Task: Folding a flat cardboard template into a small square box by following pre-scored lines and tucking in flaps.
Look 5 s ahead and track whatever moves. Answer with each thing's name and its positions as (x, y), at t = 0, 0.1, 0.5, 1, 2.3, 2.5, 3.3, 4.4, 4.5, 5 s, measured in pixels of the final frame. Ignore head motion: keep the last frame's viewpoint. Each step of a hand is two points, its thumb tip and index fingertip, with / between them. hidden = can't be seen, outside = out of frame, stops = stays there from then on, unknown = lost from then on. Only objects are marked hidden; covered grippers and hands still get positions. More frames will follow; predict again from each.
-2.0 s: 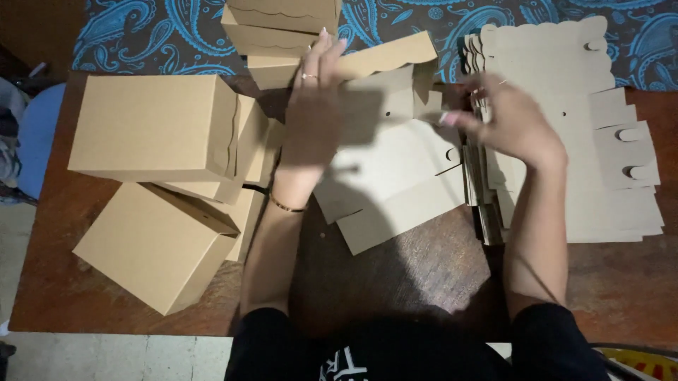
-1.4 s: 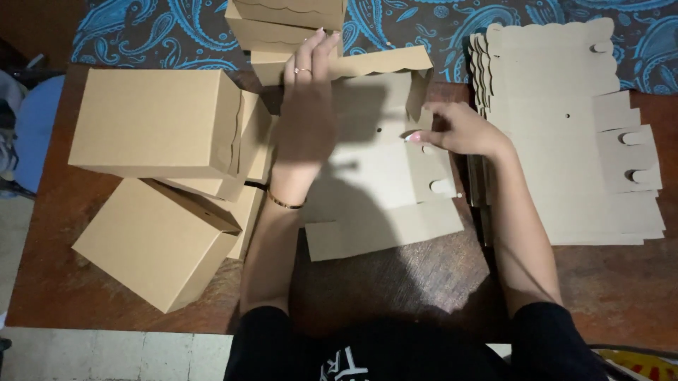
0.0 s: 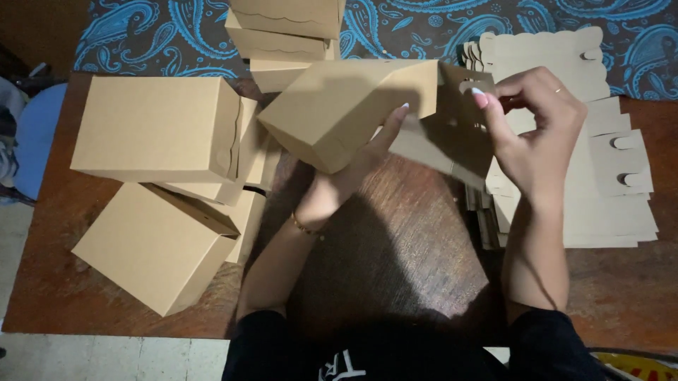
brown cardboard box template: (376, 116) (377, 119) (368, 120) (360, 119) (357, 114) (357, 113) (363, 123) (377, 128) (379, 130) (390, 136)
left hand: (389, 121)/(394, 119) (376, 130)/(413, 121) (393, 134)/(422, 118) (401, 134)/(416, 111) (411, 136)/(389, 100) (412, 138)/(385, 102) (423, 130)/(389, 99) (423, 125)/(423, 105) (419, 125)/(417, 103) (393, 117)/(408, 128)
right hand: (478, 90)/(487, 103) (474, 93)/(482, 106) (436, 106)/(448, 116) (431, 111)/(444, 119) (439, 109)/(444, 119) (436, 110)/(440, 120) (431, 117)/(430, 103) (405, 178)/(436, 72) (405, 175)/(431, 75) (417, 154)/(434, 86)

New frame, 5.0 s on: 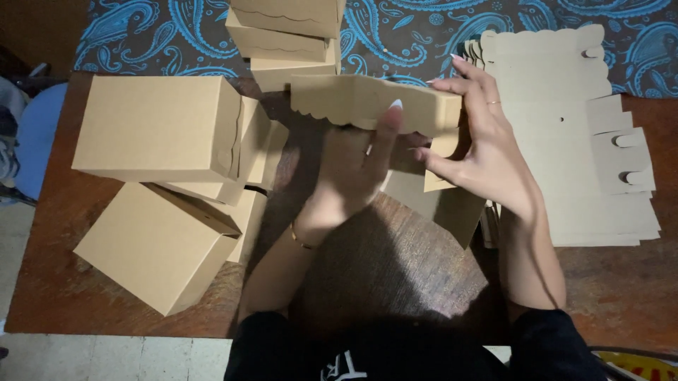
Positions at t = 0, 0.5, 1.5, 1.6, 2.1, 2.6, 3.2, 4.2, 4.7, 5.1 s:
brown cardboard box template: (392, 138) (417, 112) (491, 112) (492, 111) (416, 117) (425, 126) (451, 110) (459, 115) (461, 117) (471, 111)
left hand: (396, 118)/(410, 129) (468, 195)/(480, 132) (363, 92)/(351, 42) (373, 95)/(362, 43) (349, 91)/(345, 117) (387, 115)/(386, 124) (411, 135)/(400, 79) (405, 106)/(398, 120) stops
right hand: (419, 155)/(437, 87) (461, 109)/(481, 58) (497, 66)/(471, 100) (494, 61)/(472, 99) (502, 92)/(510, 121) (411, 138)/(418, 144) (447, 100)/(441, 107) (431, 120)/(436, 123) (434, 128)/(428, 131) (415, 117)/(413, 132)

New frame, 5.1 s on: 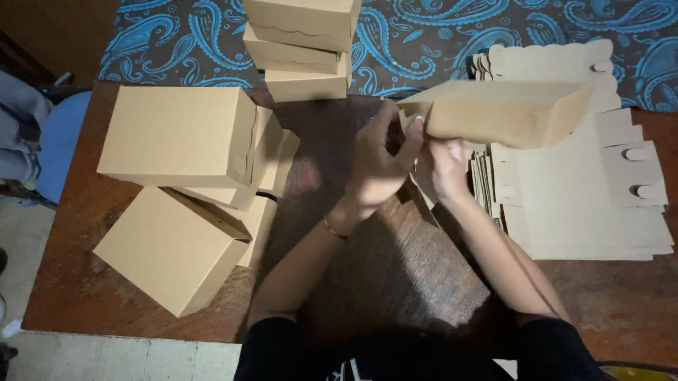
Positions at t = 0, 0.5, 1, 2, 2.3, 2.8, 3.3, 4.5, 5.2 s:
brown cardboard box template: (477, 125) (449, 138) (445, 136) (446, 136) (447, 136) (438, 135) (441, 138) (404, 137) (387, 121)
left hand: (417, 122)/(407, 133) (394, 125)/(391, 134) (393, 131)/(389, 134) (406, 144)/(387, 140) (403, 144)/(388, 147) (387, 134)/(378, 145) (389, 141)/(377, 155) (366, 136)/(333, 155) (423, 181)/(414, 180)
right hand: (422, 130)/(420, 144) (404, 131)/(394, 137) (398, 126)/(405, 112) (408, 143)/(407, 133) (405, 139)/(403, 130) (396, 136)/(400, 132) (396, 143)/(395, 148) (437, 151)/(469, 155) (435, 132)/(436, 140)

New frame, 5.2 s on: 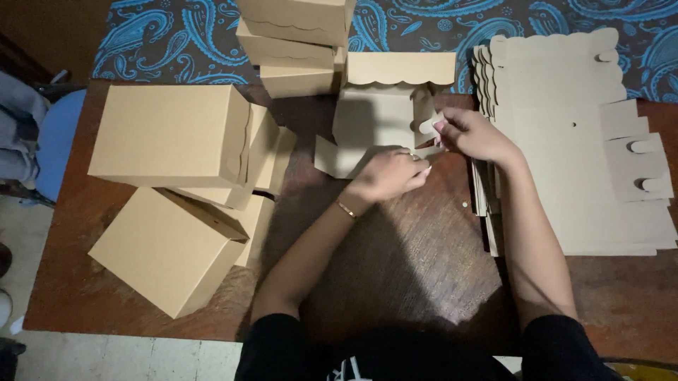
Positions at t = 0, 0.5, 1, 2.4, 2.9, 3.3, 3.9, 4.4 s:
brown cardboard box template: (387, 116) (387, 108) (356, 112) (365, 127) (368, 131) (362, 136) (358, 136) (399, 115)
left hand: (424, 177)/(415, 177) (413, 137)/(409, 148) (404, 127)/(412, 143) (358, 161)/(361, 178) (354, 162)/(353, 181) (353, 160)/(348, 180) (405, 132)/(387, 161) (412, 138)/(386, 168)
right hand: (437, 127)/(438, 135) (440, 110)/(437, 120) (425, 117)/(427, 118) (424, 119)/(427, 118) (425, 123)/(427, 123) (420, 125)/(422, 124) (398, 163)/(397, 130) (432, 131)/(437, 138)

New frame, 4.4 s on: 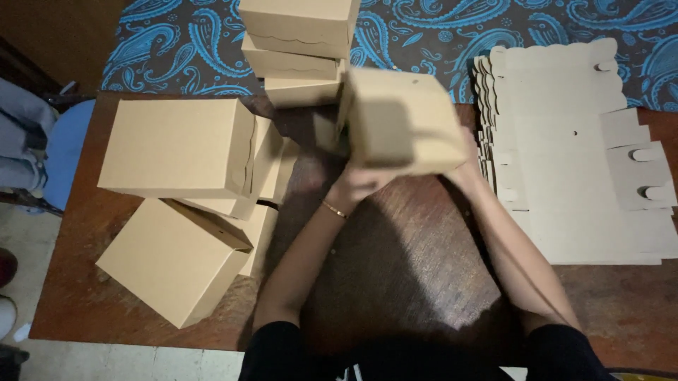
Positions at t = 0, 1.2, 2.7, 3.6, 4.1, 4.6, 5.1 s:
brown cardboard box template: (400, 123) (460, 103) (431, 96) (418, 94) (436, 100) (460, 115) (465, 109)
left hand: (414, 146)/(388, 175) (412, 123)/(407, 85) (402, 144)/(369, 110) (381, 134)/(375, 132) (385, 133)/(384, 141) (397, 134)/(395, 135) (404, 134)/(399, 141)
right hand: (433, 137)/(439, 144) (429, 126)/(430, 113) (412, 161)/(410, 149) (413, 141)/(421, 142) (417, 146)/(418, 139) (416, 135)/(419, 129) (425, 138)/(426, 120)

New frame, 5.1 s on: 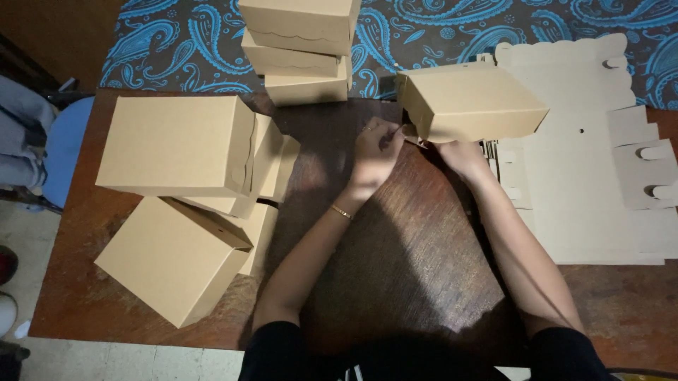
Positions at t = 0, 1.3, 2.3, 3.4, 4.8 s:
brown cardboard box template: (466, 106) (458, 107) (452, 106) (469, 119) (465, 126)
left hand: (404, 131)/(399, 138) (398, 140)/(392, 144) (392, 136)/(391, 139) (404, 134)/(400, 133) (406, 141)/(393, 142)
right hand: (426, 135)/(426, 117) (421, 151)/(411, 139) (411, 152)/(406, 153) (422, 152)/(414, 158) (400, 176)/(404, 156)

